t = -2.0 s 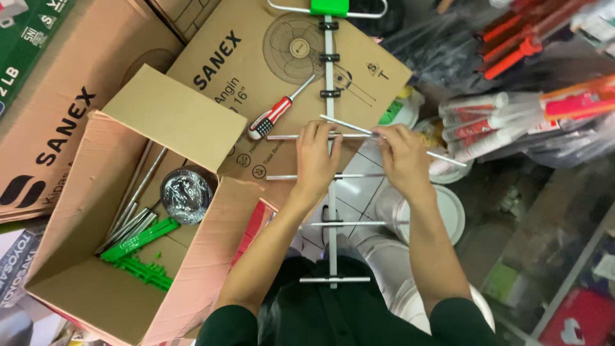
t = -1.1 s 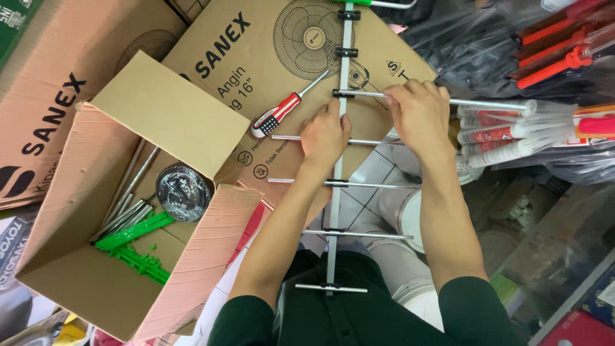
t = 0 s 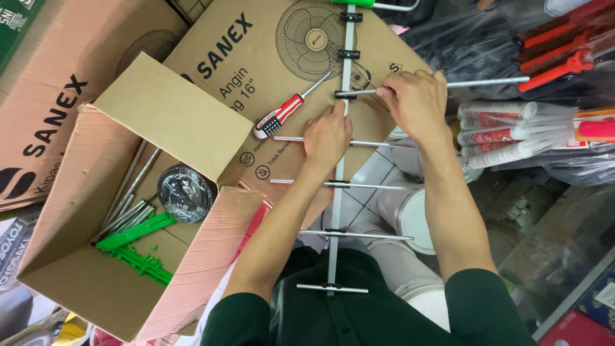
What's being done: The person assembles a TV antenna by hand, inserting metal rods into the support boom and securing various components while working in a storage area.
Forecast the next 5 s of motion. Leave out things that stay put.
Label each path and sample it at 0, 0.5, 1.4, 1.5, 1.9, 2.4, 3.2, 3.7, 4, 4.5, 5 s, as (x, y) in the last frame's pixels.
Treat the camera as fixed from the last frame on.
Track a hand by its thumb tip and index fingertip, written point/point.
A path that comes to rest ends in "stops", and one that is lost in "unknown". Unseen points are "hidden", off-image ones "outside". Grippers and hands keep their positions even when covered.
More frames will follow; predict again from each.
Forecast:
silver metal rod: (434, 86) (431, 92) (429, 95) (427, 96) (428, 97) (423, 99) (425, 99) (417, 103) (417, 100) (411, 100) (389, 99)
right hand: (377, 91)/(387, 93) (374, 93)/(381, 95) (364, 98)/(359, 97) (364, 98)/(358, 97) (359, 98)/(358, 105) (359, 100)/(357, 104) (362, 99)/(361, 105) (361, 100)/(357, 103) (370, 100)/(374, 93) (382, 100)/(386, 96) (366, 95)/(369, 85)

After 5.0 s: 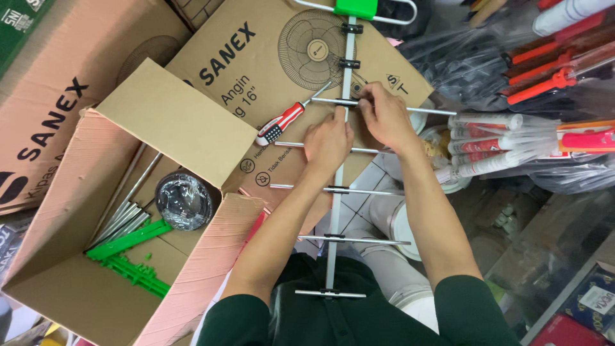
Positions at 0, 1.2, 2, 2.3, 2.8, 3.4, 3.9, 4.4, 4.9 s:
silver metal rod: (384, 107) (357, 102) (351, 106) stops
left hand: (348, 125)/(340, 116) (348, 123)/(340, 117) (345, 125)/(338, 115) (346, 127)/(336, 114) (347, 122)/(335, 117) (334, 168)/(336, 146) (314, 150)/(312, 134) (319, 165)/(314, 146) (352, 302)/(344, 259)
right hand: (362, 103)/(365, 93) (376, 105)/(376, 102) (348, 126)/(354, 98) (349, 128)/(361, 98) (354, 121)/(362, 99) (379, 168)/(376, 152) (371, 174)/(379, 145) (363, 184)/(372, 156) (362, 238)/(342, 206)

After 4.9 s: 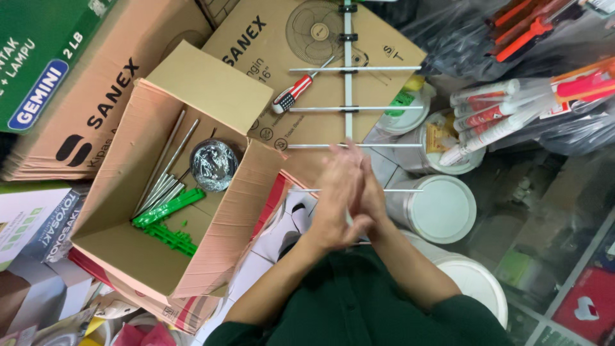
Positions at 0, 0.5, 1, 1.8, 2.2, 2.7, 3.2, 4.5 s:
silver metal rod: (176, 157) (176, 157) (176, 157) (176, 157) (167, 158) (164, 155) (141, 179) (373, 221)
silver metal rod: (161, 157) (161, 157) (161, 157) (161, 157) (151, 161) (162, 156) (141, 175) (371, 223)
left hand: (365, 206)/(352, 163) (383, 300)/(390, 236) (320, 296)/(313, 279) (154, 237)/(138, 224) (166, 153)/(163, 151) (167, 141)/(166, 142) (141, 174)/(137, 171) (362, 227)/(365, 212)
right hand: (368, 157)/(348, 139) (373, 210)/(362, 168) (335, 273)/(326, 247) (184, 270)/(175, 252) (180, 267)/(173, 253) (180, 270)/(173, 257) (181, 268)/(175, 257) (412, 239)/(416, 231)

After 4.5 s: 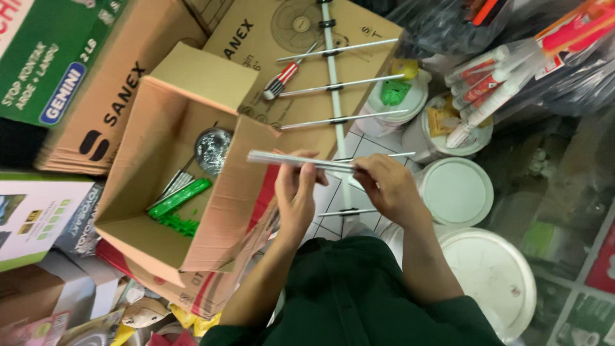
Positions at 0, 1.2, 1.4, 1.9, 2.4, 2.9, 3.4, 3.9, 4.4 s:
TV antenna boom with green box: (334, 87) (347, 91) (348, 91) (345, 92) (345, 91) (346, 92) stops
silver metal rod: (322, 164) (392, 89) (385, 90) (378, 92) (376, 95) (377, 98) (379, 106) (391, 117) (418, 109)
silver metal rod: (322, 168) (381, 92) (370, 94) (362, 96) (358, 98) stops
left hand: (308, 165)/(313, 155) (368, 116)/(352, 95) (369, 115)/(353, 95) (359, 122)/(357, 108) (356, 124)/(357, 110) (356, 127)/(355, 115) (358, 130)/(355, 110) (363, 129)/(359, 112) (369, 131)/(361, 108)
right hand: (354, 174)/(355, 164) (391, 106)/(388, 103) (381, 106)/(378, 104) (371, 110)/(370, 108) (365, 112)/(366, 109) (364, 112)/(365, 113) (363, 129)/(363, 126) (379, 134)/(376, 130) (406, 129)/(401, 121)

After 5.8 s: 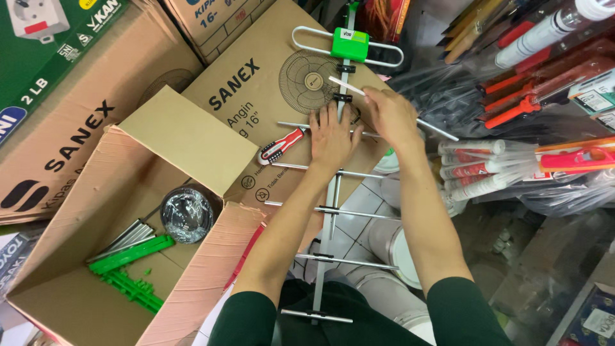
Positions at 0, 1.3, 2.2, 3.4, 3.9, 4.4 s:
silver metal rod: (394, 109) (420, 90) (418, 90) (406, 99) (400, 103) (401, 102)
right hand: (371, 100)/(366, 90) (359, 93)/(362, 91) (360, 91)/(363, 90) (356, 93)/(358, 96) (374, 99)/(378, 92) (378, 101)/(381, 97)

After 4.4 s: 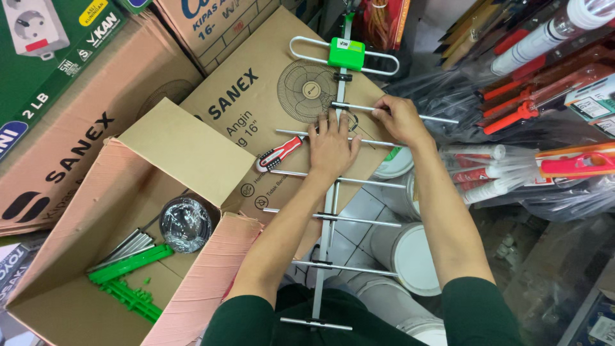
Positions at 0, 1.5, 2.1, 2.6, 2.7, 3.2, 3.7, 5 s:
silver metal rod: (395, 112) (353, 106) (344, 106) (341, 105) (340, 106) (338, 108) (343, 99) (343, 99)
left hand: (358, 137)/(342, 112) (359, 137)/(342, 112) (358, 137)/(341, 113) (343, 140)/(339, 113) (344, 138)/(338, 112) (348, 141)/(338, 116) (353, 182)/(333, 151) (325, 264)/(316, 244)
right hand: (374, 112)/(376, 108) (369, 108)/(369, 109) (360, 108)/(359, 108) (344, 119)/(354, 99) (348, 119)/(365, 99) (350, 123)/(364, 106) (376, 198)/(389, 166) (332, 212)/(334, 206)

